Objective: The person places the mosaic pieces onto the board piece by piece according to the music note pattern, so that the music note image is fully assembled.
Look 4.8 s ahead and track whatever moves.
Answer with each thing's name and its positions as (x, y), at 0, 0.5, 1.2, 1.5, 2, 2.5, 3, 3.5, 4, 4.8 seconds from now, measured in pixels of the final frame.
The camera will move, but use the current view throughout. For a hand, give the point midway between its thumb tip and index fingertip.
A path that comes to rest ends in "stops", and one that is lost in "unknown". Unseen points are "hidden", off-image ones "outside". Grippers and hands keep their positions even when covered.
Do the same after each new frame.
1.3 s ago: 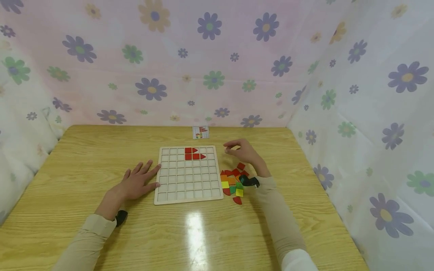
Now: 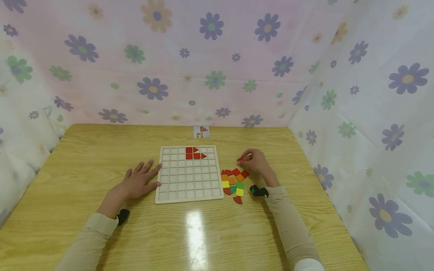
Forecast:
red square tile: (241, 160) (230, 165) (199, 171) (195, 167) (190, 164) stops
right hand: (244, 161) (234, 163) (206, 172) (200, 167) (194, 163) (194, 162) (193, 161) (193, 161) (193, 163) (211, 163)

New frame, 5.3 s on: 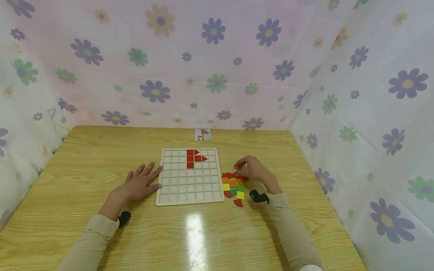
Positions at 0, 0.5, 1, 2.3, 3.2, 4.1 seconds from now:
red square tile: (237, 175) (237, 175) (236, 172) (218, 165) (201, 164) (198, 165)
right hand: (239, 171) (239, 175) (239, 174) (224, 166) (206, 163) (203, 164)

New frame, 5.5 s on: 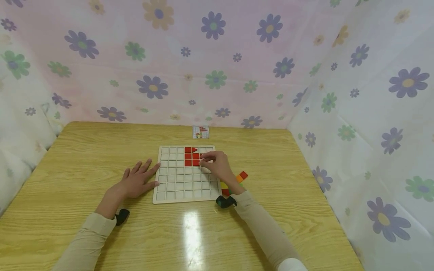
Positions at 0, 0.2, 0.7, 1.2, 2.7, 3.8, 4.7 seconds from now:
red square tile: (243, 175) (243, 175) (243, 175) (243, 174) (213, 172) (204, 163) (203, 163)
right hand: (203, 161) (207, 161) (233, 165) (247, 175) (217, 173) (209, 161) (208, 162)

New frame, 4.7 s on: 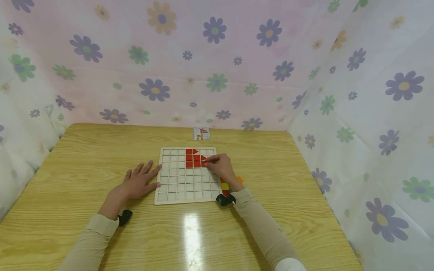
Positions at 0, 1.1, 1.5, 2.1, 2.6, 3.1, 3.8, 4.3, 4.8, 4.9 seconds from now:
red triangle tile: (223, 174) (223, 174) (223, 174) (223, 174) (223, 175) (222, 175) (223, 174) (223, 171) (216, 167) (215, 166)
right hand: (209, 163) (211, 162) (221, 161) (225, 173) (225, 173) (225, 174) (224, 173) (225, 170) (220, 166) (218, 166)

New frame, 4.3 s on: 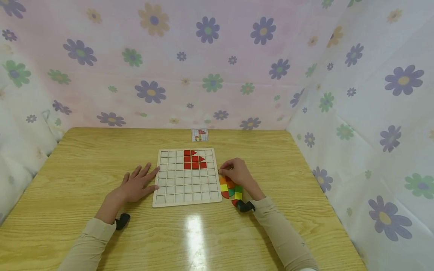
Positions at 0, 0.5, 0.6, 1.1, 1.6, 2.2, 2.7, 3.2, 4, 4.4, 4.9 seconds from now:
red triangle tile: (221, 172) (214, 168) (213, 167) (210, 164) stops
right hand: (223, 171) (218, 167) (217, 167) (214, 164) (214, 164) (213, 166) (212, 165) (212, 166) (226, 172) (240, 180) (240, 179)

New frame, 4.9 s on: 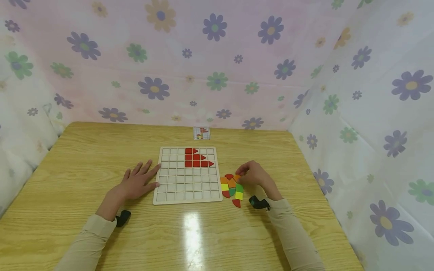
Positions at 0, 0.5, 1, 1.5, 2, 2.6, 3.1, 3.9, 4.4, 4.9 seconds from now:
orange square tile: (237, 178) (234, 172) (230, 175) (212, 175) (204, 174) (198, 171) (193, 171) (188, 170) stops
right hand: (241, 179) (238, 173) (232, 175) (217, 176) (209, 175) (202, 169) (197, 169) (194, 170) stops

